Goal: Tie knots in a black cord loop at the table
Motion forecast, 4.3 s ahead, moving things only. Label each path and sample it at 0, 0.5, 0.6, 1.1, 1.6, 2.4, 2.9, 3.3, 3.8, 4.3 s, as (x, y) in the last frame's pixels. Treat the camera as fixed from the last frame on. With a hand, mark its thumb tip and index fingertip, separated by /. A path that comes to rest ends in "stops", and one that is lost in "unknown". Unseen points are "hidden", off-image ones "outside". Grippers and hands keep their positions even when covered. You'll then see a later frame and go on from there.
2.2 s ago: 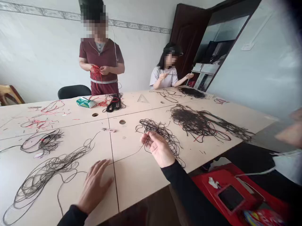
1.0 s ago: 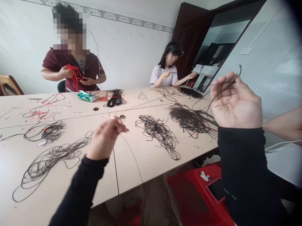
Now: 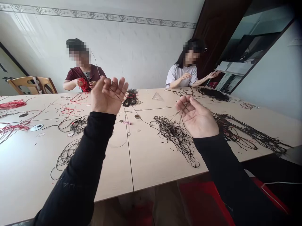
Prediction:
black cord: (149, 122) (129, 151) (127, 152) (141, 153) (133, 153) (124, 157) (127, 166) (131, 171) (135, 176) (137, 175)
left hand: (105, 79)/(107, 85) (93, 143)/(93, 144) (90, 146)/(89, 145) (126, 144)/(127, 145) (94, 134)/(93, 135) (126, 167)/(124, 171) (131, 174)/(131, 174) (133, 175)/(134, 178) (134, 172)/(134, 177) (129, 169)/(131, 173)
right hand: (189, 97)/(189, 97) (151, 127)/(151, 130) (148, 134)/(149, 137) (156, 142)/(157, 145) (171, 132)/(169, 136) (142, 139)/(142, 143) (134, 176)/(135, 176) (138, 173)/(138, 177) (143, 171)/(143, 183) (157, 168)/(159, 183)

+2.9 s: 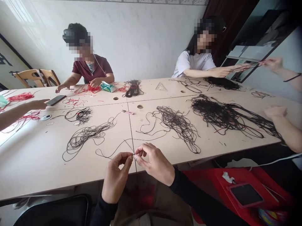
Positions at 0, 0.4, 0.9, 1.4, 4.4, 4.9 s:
black cord: (130, 149) (133, 153) (137, 157) (139, 157) (153, 136) (139, 143)
left hand: (133, 156)/(133, 156) (135, 157)/(136, 159) (136, 154)/(136, 159) (131, 151)/(133, 155) (80, 139)/(79, 148) (80, 140)/(82, 133)
right hand: (136, 158)/(137, 158) (139, 154)/(140, 158) (144, 153)/(145, 163) (157, 150)/(160, 163) unknown

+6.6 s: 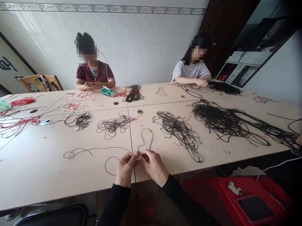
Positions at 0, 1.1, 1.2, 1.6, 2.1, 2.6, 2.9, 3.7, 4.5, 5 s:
black cord: (134, 152) (136, 153) (135, 153) (135, 153) (135, 153) (135, 151) (135, 151) (138, 145) (136, 143) (136, 144)
left hand: (138, 152)/(139, 154) (142, 151)/(141, 155) (142, 151)/(141, 155) (142, 150)/(140, 155) (141, 150)/(139, 155) (142, 150)/(140, 157) (142, 150)/(139, 159) (138, 142)/(139, 146) (140, 139)/(136, 148) (139, 141)/(138, 146)
right hand: (141, 156)/(140, 158) (141, 156)/(142, 158) (141, 156)/(142, 159) (143, 155)/(144, 157) (141, 154)/(142, 158) (141, 152)/(141, 158) (139, 152)/(140, 158) (143, 143)/(143, 142) (140, 143)/(139, 145) (139, 145)/(139, 149)

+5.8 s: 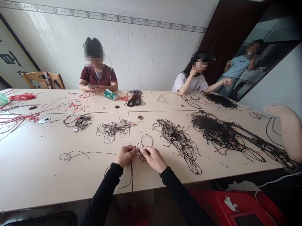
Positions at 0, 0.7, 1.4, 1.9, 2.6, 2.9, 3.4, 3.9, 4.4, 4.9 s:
black cord: (136, 150) (136, 149) (133, 140) (135, 131) (135, 132) (135, 132) (135, 132) (136, 132) (136, 132) (139, 134)
left hand: (140, 148)/(138, 153) (141, 147)/(140, 152) (135, 133)/(134, 132) (135, 128)/(138, 129) (131, 129)/(133, 128) (133, 130)/(132, 130) (135, 129)/(136, 130) (136, 130)/(135, 132) (136, 129)/(135, 131) (140, 131)/(138, 134)
right hand: (141, 149)/(141, 155) (139, 150)/(138, 155) (137, 134)/(138, 139) (139, 129)/(138, 133) (136, 130)/(136, 134) (137, 130)/(137, 134) (137, 130)/(137, 134) (137, 132)/(136, 135) (139, 131)/(139, 135) (141, 128)/(140, 132)

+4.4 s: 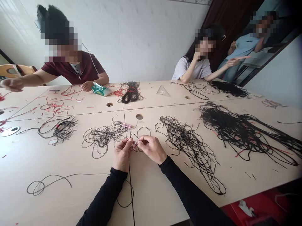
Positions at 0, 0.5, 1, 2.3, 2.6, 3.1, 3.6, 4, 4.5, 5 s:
black cord: (134, 144) (138, 146) (136, 147) (139, 148) (138, 148) (135, 146) (137, 146) (135, 146) stops
left hand: (134, 139)/(132, 142) (140, 142)/(137, 145) (144, 146)/(141, 151) (141, 143)/(141, 146) (138, 142)/(138, 144) (136, 140)/(135, 144) (140, 143)/(137, 147) (136, 140)/(136, 143) stops
right hand: (138, 142)/(138, 148) (140, 138)/(140, 142) (137, 142)/(137, 143) (142, 140)/(142, 139) (146, 134)/(149, 134) (143, 138)/(141, 129) (146, 135)/(146, 136) (140, 139)/(137, 140) (136, 144)/(136, 146) (135, 146)/(137, 151)

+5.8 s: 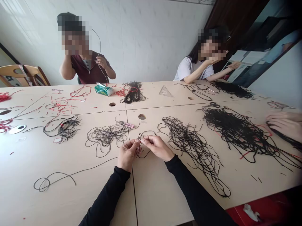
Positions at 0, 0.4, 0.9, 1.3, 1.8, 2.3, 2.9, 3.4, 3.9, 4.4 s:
right hand: (143, 140)/(143, 145) (142, 142)/(144, 146) (144, 138)/(143, 142) (143, 141)/(144, 146) (141, 145)/(142, 148) (145, 138)/(142, 138) (142, 142)/(142, 142) (145, 137)/(143, 134) (144, 137)/(143, 139) (144, 135)/(143, 137)

